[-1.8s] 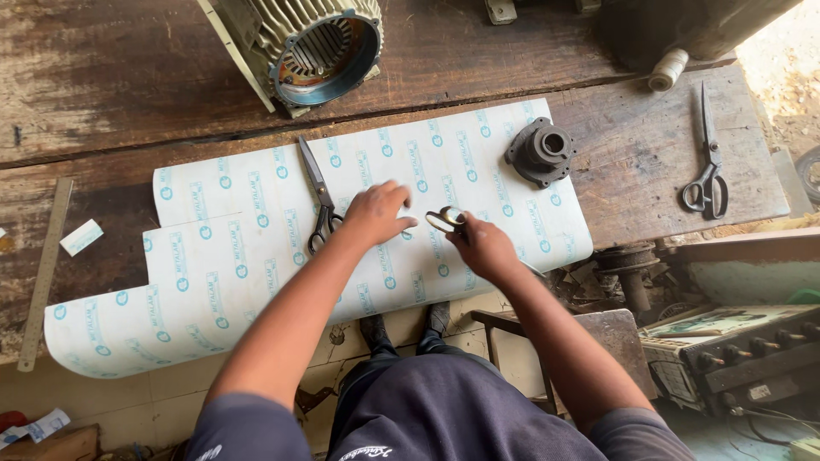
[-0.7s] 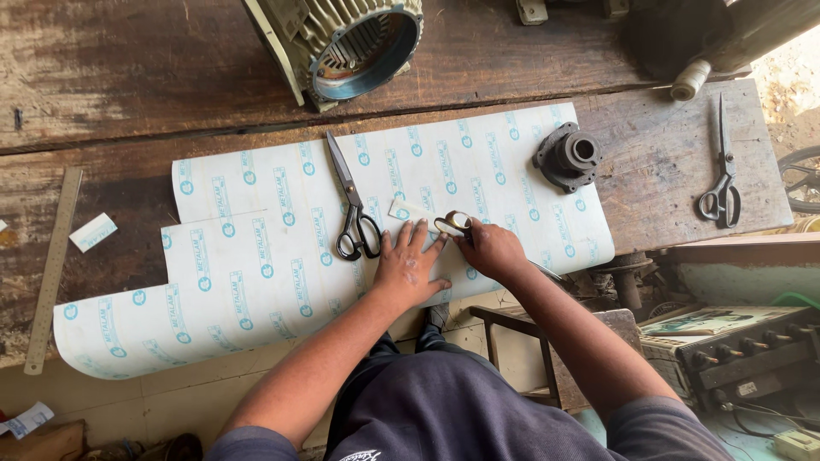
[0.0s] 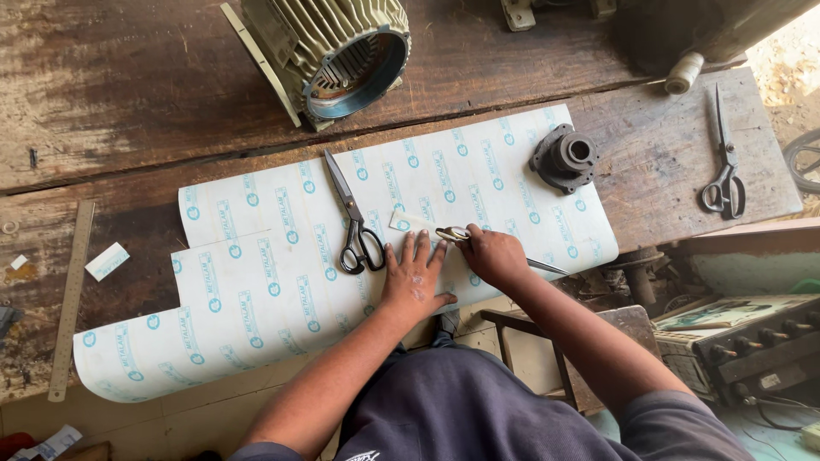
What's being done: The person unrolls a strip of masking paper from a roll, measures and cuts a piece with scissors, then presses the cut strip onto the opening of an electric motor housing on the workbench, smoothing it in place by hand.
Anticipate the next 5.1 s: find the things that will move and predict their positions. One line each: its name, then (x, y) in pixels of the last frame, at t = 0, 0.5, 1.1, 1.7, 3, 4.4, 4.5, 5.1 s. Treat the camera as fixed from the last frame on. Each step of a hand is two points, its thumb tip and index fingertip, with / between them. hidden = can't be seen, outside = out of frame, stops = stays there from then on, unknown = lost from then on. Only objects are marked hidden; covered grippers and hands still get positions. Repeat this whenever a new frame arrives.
gold-handled scissors: (487, 247) (489, 236) (489, 228) (535, 210) (526, 210) stops
small cut paper strip: (410, 223) (410, 223) (410, 223) (435, 213) (480, 260) (442, 248) (437, 239) (389, 176)
left hand: (453, 300)/(440, 240) (449, 306)/(441, 238) (450, 284)/(436, 243) (440, 221)/(431, 204) (453, 260)/(452, 253) (420, 237)/(425, 233) (415, 233)/(420, 227) (385, 168)/(385, 163)
right hand: (461, 243)/(474, 241) (461, 230)/(474, 224) (460, 223)/(473, 215) (491, 219)/(494, 196) (484, 271)/(475, 246) (441, 253)/(442, 236) (432, 245)/(435, 228) (390, 178)/(398, 172)

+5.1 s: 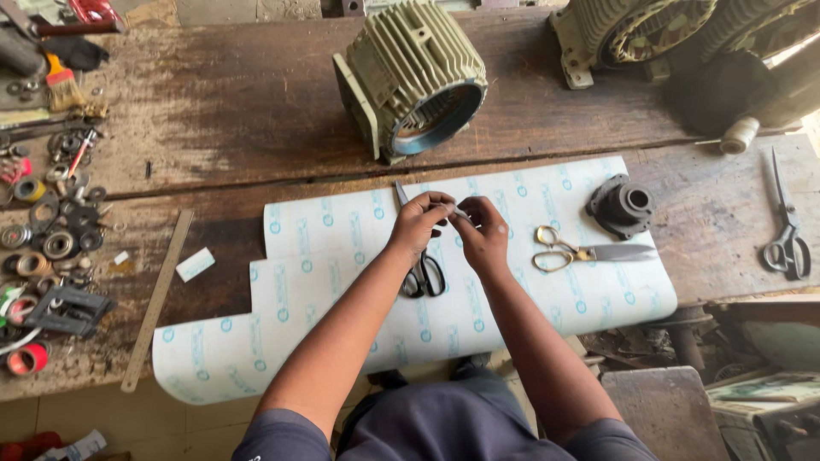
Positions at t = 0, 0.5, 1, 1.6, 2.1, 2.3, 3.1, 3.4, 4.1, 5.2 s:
small cut paper strip: (456, 211) (411, 144) (408, 142) (407, 141) (406, 141) (405, 141) (406, 141) (404, 143) (401, 140) (395, 143)
left hand: (449, 205)/(448, 200) (405, 184)/(401, 156) (403, 190)/(397, 161) (400, 189)/(398, 162) (403, 187)/(394, 158) (401, 190)/(392, 161) (403, 188)/(391, 158) (404, 187)/(390, 160) (402, 183)/(389, 157) (394, 191)/(388, 159)
right hand: (454, 214)/(462, 209) (410, 139)/(414, 134) (409, 136)/(414, 134) (402, 139)/(413, 131) (405, 152)/(412, 153) (402, 145)/(409, 146) (404, 150)/(410, 152) (399, 153)/(411, 152) (399, 148)/(403, 144) (398, 142)/(402, 145)

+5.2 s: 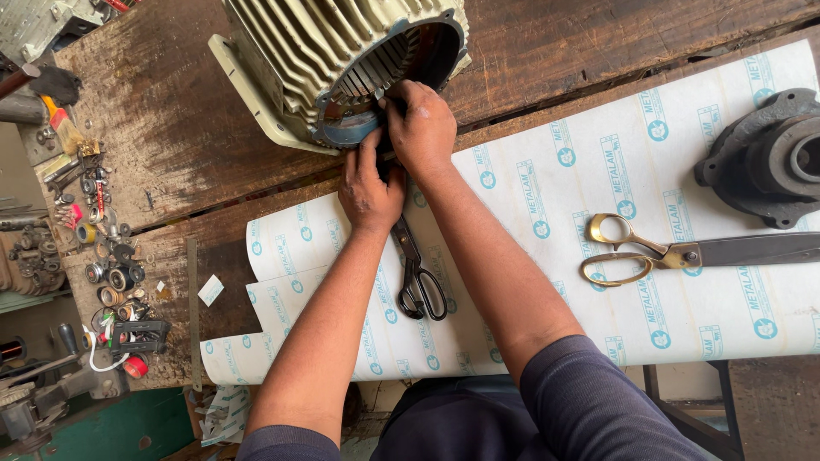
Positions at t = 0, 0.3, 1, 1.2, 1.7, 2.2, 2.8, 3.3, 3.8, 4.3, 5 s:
finned motor housing with blue rim: (346, 51) (346, 51) (346, 51) (346, 51) (346, 51) (337, 10) (331, 22) (333, 23) (354, 14) (379, 6) (398, 1)
left hand: (398, 161)/(379, 120) (398, 160)/(377, 122) (403, 154)/(371, 123) (404, 153)/(371, 121) (334, 140)/(318, 128) outside (301, 80)/(279, 71) (417, 150)/(405, 126) (371, 71)/(380, 65) (378, 71)/(399, 73) (404, 72)/(418, 74)
right hand: (383, 97)/(391, 98) (383, 100)/(390, 99) (374, 100)/(389, 97) (373, 102)/(389, 95) (371, 121)/(386, 109) (355, 114)/(370, 118) (409, 84)/(410, 70) outside (424, 25)/outside (424, 47)/outside (432, 52)/outside

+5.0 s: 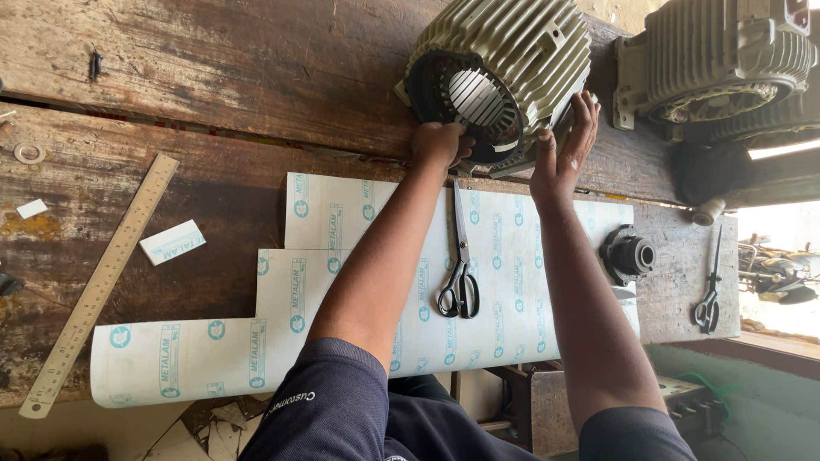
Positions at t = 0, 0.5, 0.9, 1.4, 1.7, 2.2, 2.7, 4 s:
finned motor housing with blue rim: (500, 79) (500, 79) (500, 81) (499, 79) (498, 68) (486, 61) (475, 63) (467, 75)
left hand: (465, 120)/(468, 127) (465, 124)/(463, 123) (469, 137)/(468, 117) (463, 134)/(463, 124) (486, 116)/(431, 82) (501, 89)/outside (489, 133)/(409, 93) (419, 77)/(389, 32)
right hand: (544, 131)/(578, 95) (546, 131)/(578, 96) (545, 131)/(578, 95) (545, 128)/(579, 93) (547, 122)/(580, 85) (534, 102)/(536, 100) (461, 162)/(476, 139) (425, 256)/(422, 241)

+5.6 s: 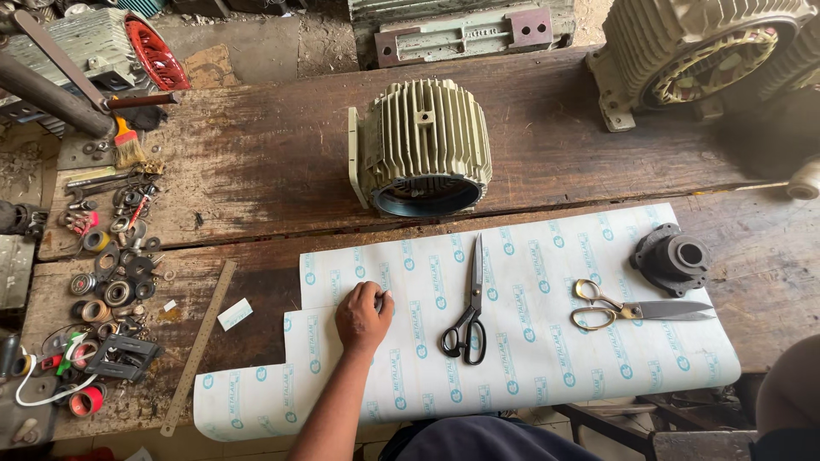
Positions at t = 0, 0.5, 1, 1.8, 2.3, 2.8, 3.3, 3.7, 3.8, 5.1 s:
small cut paper strip: hidden hidden hidden hidden hidden hidden hidden (431, 191) (428, 193) (408, 197)

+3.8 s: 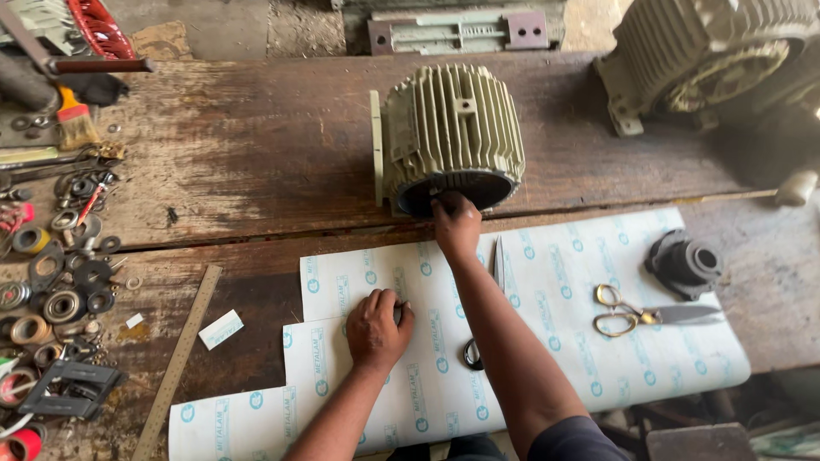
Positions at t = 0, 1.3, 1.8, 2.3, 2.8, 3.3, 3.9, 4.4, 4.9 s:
small cut paper strip: (434, 192) (414, 196) hidden hidden hidden hidden hidden hidden (440, 181)
finned motor housing with blue rim: (452, 138) (452, 138) (452, 138) (444, 139) (427, 136) (427, 130) (425, 133) (421, 135) (415, 135)
left hand: (405, 305)/(394, 308) (388, 309)/(378, 310) (387, 307)/(375, 308) (423, 167)/(373, 159) (403, 141)/(347, 121) (460, 165)/(383, 103) (431, 201)/(368, 176) (355, 188)/(334, 183) (368, 48)/(380, 80)
right hand: (436, 200)/(441, 198) (416, 197)/(420, 199) (459, 207)/(465, 207) (495, 111)/(495, 97) (476, 121)/(500, 113) (445, 184)/(466, 178) (443, 219)/(447, 207) (441, 218)/(446, 209) (416, 224)/(443, 190)

